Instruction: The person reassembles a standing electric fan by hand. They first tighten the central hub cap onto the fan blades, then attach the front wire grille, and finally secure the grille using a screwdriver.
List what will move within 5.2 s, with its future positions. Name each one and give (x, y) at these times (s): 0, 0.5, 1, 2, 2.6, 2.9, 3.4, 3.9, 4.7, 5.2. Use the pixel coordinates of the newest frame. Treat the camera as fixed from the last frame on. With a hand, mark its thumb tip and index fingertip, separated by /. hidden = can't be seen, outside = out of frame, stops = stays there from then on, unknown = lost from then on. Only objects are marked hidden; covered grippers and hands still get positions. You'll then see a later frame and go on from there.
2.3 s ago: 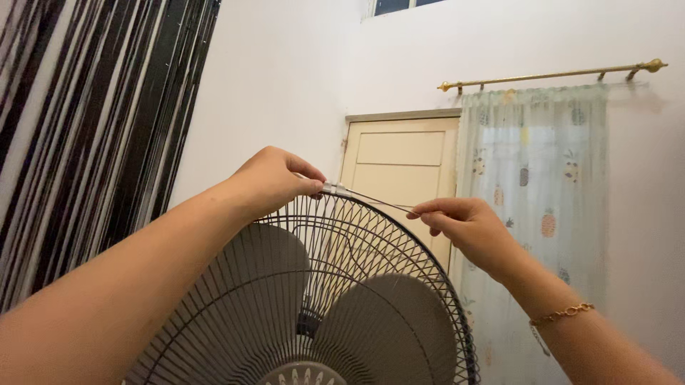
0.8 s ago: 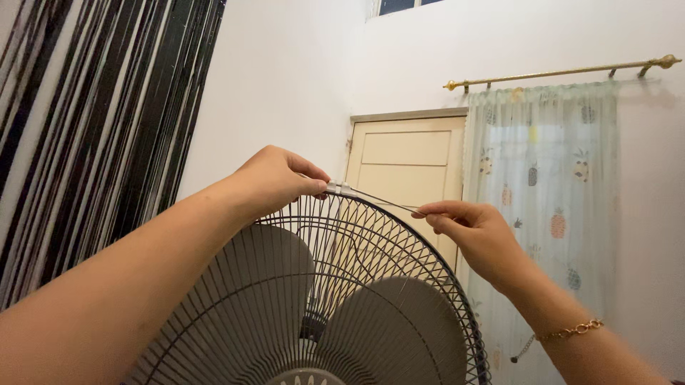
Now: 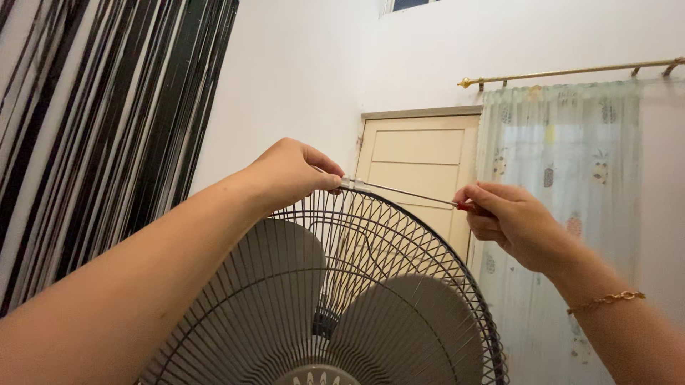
left hand: (336, 183)/(341, 181) (336, 183)/(339, 179) (332, 184)/(337, 180) (331, 186)/(330, 185) (328, 185)/(325, 182) (323, 185)/(320, 183) (322, 183)/(320, 181) (332, 181)/(328, 180) stops
right hand: (464, 184)/(452, 204) (484, 178)/(468, 197) (466, 197)/(477, 226) (474, 190)/(476, 198) (472, 172)/(469, 195) (456, 193)/(456, 202) (457, 198)/(453, 206) (455, 192)/(449, 203) (433, 196)/(445, 225) (442, 184)/(457, 208)

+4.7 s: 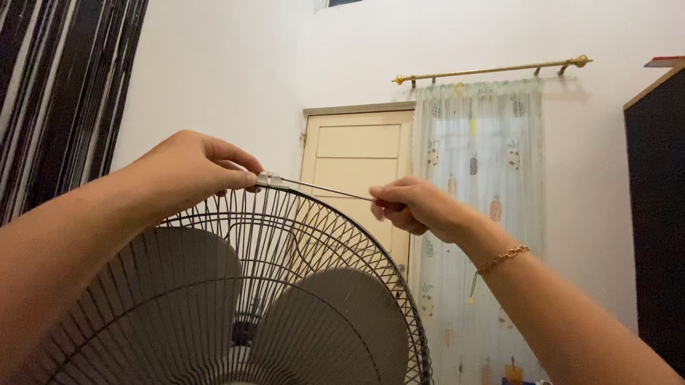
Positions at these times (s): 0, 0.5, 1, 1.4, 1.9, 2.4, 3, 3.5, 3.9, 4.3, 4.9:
left hand: (258, 182)/(258, 177) (259, 178)/(260, 179) (260, 178)/(261, 178) (256, 174)/(257, 174) (254, 179)/(255, 175) (249, 177)/(251, 176) (258, 177)/(262, 176) (234, 165)/(250, 149) (207, 168)/(207, 179) (191, 165)/(192, 170) (170, 257)/(120, 176)
right hand: (368, 188)/(380, 217) (373, 176)/(389, 199) (377, 191)/(370, 193) (384, 193)/(382, 183) (378, 177)/(376, 190) (362, 178)/(374, 203) (375, 187)/(370, 197) (388, 195)/(384, 211) (376, 203)/(388, 201) (387, 199)/(387, 209) (422, 206)/(423, 210)

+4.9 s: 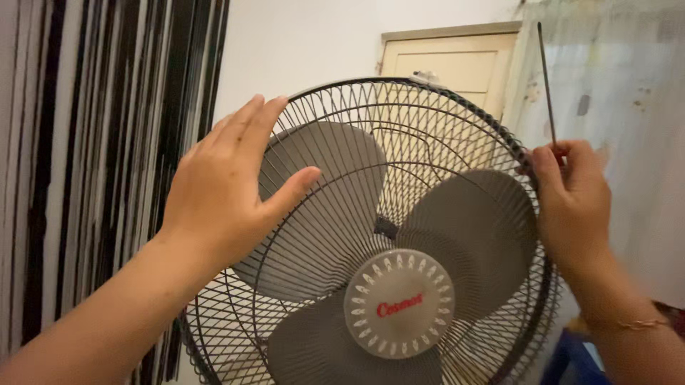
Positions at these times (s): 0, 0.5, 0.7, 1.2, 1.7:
left hand: (317, 170)/(276, 98) (305, 269)/(293, 187) (294, 337)/(274, 245) outside unknown
right hand: (542, 151)/(540, 156) (479, 229)/(480, 198) (486, 276)/(505, 228) outside unknown

